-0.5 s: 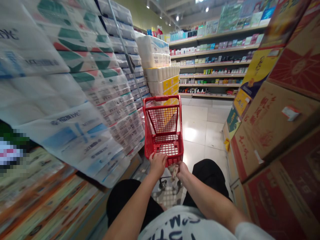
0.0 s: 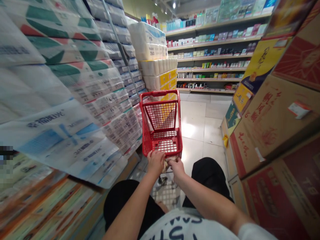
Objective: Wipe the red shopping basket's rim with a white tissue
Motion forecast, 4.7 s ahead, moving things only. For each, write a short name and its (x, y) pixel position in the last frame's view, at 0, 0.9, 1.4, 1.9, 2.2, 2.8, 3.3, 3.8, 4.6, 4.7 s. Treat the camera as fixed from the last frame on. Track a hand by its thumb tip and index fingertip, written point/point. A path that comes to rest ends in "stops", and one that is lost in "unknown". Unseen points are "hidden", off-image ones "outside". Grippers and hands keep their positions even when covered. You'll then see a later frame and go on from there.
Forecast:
crumpled white tissue: (167, 164) (163, 164) (161, 163) (162, 163) (166, 162) (167, 161) (175, 159) (180, 157) (174, 169) (169, 170)
left hand: (164, 155)/(166, 153) (155, 162)/(156, 151) (154, 171)/(154, 158) (155, 172)/(156, 158) (156, 172)/(157, 158) (154, 162)/(155, 149) (155, 158)/(159, 148) (172, 155)/(175, 146) (160, 162)/(164, 160) (157, 163)/(162, 161)
right hand: (169, 162)/(171, 158) (166, 169)/(161, 167) (164, 168)/(159, 166) (167, 168)/(162, 166) (170, 165)/(166, 164) (166, 163)/(163, 163) (175, 160)/(172, 159) (182, 157)/(179, 155) (175, 167)/(170, 168) (171, 168)/(167, 169)

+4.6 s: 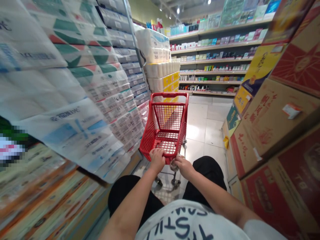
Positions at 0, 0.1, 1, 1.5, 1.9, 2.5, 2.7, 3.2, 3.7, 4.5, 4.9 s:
red shopping cart: (166, 132) (165, 132) (169, 132) (177, 127) (182, 128) stops
left hand: (161, 157)/(165, 155) (159, 158)/(163, 156) (172, 160)/(171, 162) (164, 158)/(167, 150) (163, 159)/(171, 149) (167, 159)/(173, 148) (165, 160)/(172, 148) (159, 158)/(168, 146) (162, 158)/(170, 147) stops
right hand: (175, 163)/(171, 164) (172, 164)/(168, 164) (175, 161)/(174, 163) (177, 161)/(171, 160) (173, 163)/(171, 161) (176, 163)/(174, 161) (176, 162)/(174, 161) (179, 163)/(176, 162) (172, 163)/(172, 163) (170, 157)/(171, 160) (172, 155)/(173, 157)

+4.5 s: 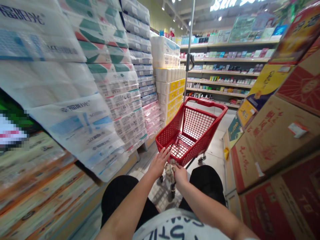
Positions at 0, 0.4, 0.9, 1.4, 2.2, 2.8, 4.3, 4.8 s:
red shopping cart: (187, 133) (188, 133) (187, 135) (185, 134) (183, 135) (183, 135) (179, 139) (178, 139)
crumpled white tissue: (170, 171) (172, 166) (173, 156) (171, 151) (170, 150) (177, 147) (181, 142) (183, 143)
left hand: (163, 161)/(171, 152) (164, 162)/(172, 152) (160, 159)/(166, 151) (165, 164)/(169, 153) (160, 163)/(163, 154) (166, 165)/(169, 153) (163, 162)/(166, 150) (167, 163)/(172, 150)
right hand: (172, 162)/(172, 164) (174, 160)/(175, 162) (176, 161)/(172, 155) (176, 154)/(170, 149) (177, 152)/(170, 147) (180, 150)/(175, 145) (183, 147)/(177, 141) (190, 144)/(183, 139)

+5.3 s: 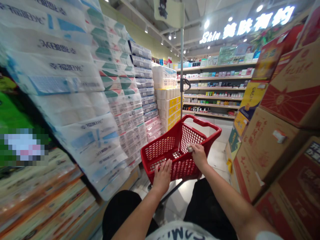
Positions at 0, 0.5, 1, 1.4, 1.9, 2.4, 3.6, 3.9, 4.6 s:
red shopping cart: (178, 150) (178, 150) (179, 150) (173, 150) (170, 151) stops
crumpled white tissue: (190, 148) (194, 145) (191, 148) (178, 150) (184, 147) (191, 142) (186, 144) (182, 147) (171, 155)
left hand: (168, 174)/(172, 161) (176, 171)/(178, 159) (173, 171)/(177, 159) (170, 169)/(169, 155) (169, 165)/(172, 152) (170, 166)/(171, 152) (169, 167)/(170, 153) (168, 168)/(169, 155) (166, 169)/(167, 157)
right hand: (194, 151)/(188, 146) (197, 148)/(192, 144) (195, 150)/(189, 146) (183, 153)/(177, 149) (188, 148)/(183, 144) (197, 144)/(191, 140) (188, 148)/(182, 144) (185, 151)/(179, 146) (177, 156)/(171, 154)

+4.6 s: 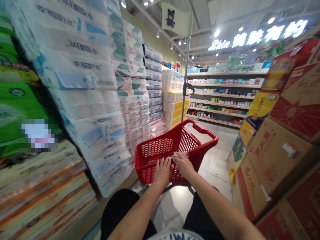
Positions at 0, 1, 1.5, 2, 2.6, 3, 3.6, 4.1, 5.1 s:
crumpled white tissue: (175, 157) (171, 156) (159, 162) (162, 160) (197, 149) (204, 152) (190, 157) (181, 162) (159, 170)
left hand: (169, 170)/(170, 158) (160, 172)/(161, 160) (154, 174)/(156, 162) (148, 174)/(148, 163) (172, 170)/(173, 158) (175, 171)/(178, 160) (172, 172)/(175, 161) (168, 174)/(171, 162) (152, 174)/(156, 169)
right hand: (181, 159)/(175, 157) (172, 159)/(168, 158) (162, 165)/(157, 162) (163, 165)/(158, 161) (197, 153)/(196, 146) (203, 155)/(203, 149) (191, 161)/(187, 154) (183, 166)/(178, 158) (162, 172)/(156, 168)

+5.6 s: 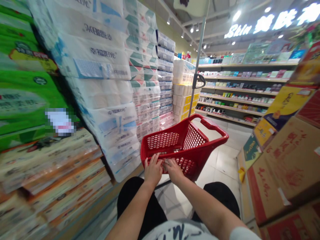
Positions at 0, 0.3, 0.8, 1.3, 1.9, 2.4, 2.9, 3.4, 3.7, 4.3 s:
red shopping cart: (181, 148) (181, 148) (183, 148) (184, 147) (185, 146) (186, 145) (187, 145) stops
crumpled white tissue: (166, 165) (161, 165) (163, 166) (173, 163) (191, 150) (200, 147) (219, 148) (203, 158) (198, 159) (187, 161)
left hand: (160, 167)/(164, 161) (157, 165)/(161, 157) (158, 167)/(162, 156) (163, 167)/(168, 156) (167, 165)/(173, 154) (167, 166)/(173, 154) (168, 165)/(174, 154) (169, 166)/(175, 154) stops
right hand: (166, 168)/(162, 164) (159, 172)/(155, 169) (163, 173)/(159, 172) (177, 165)/(171, 159) (194, 154)/(188, 147) (205, 152)/(200, 144) (219, 149)/(221, 143) (205, 162)/(203, 154) (199, 161)/(197, 154) (190, 165)/(186, 157)

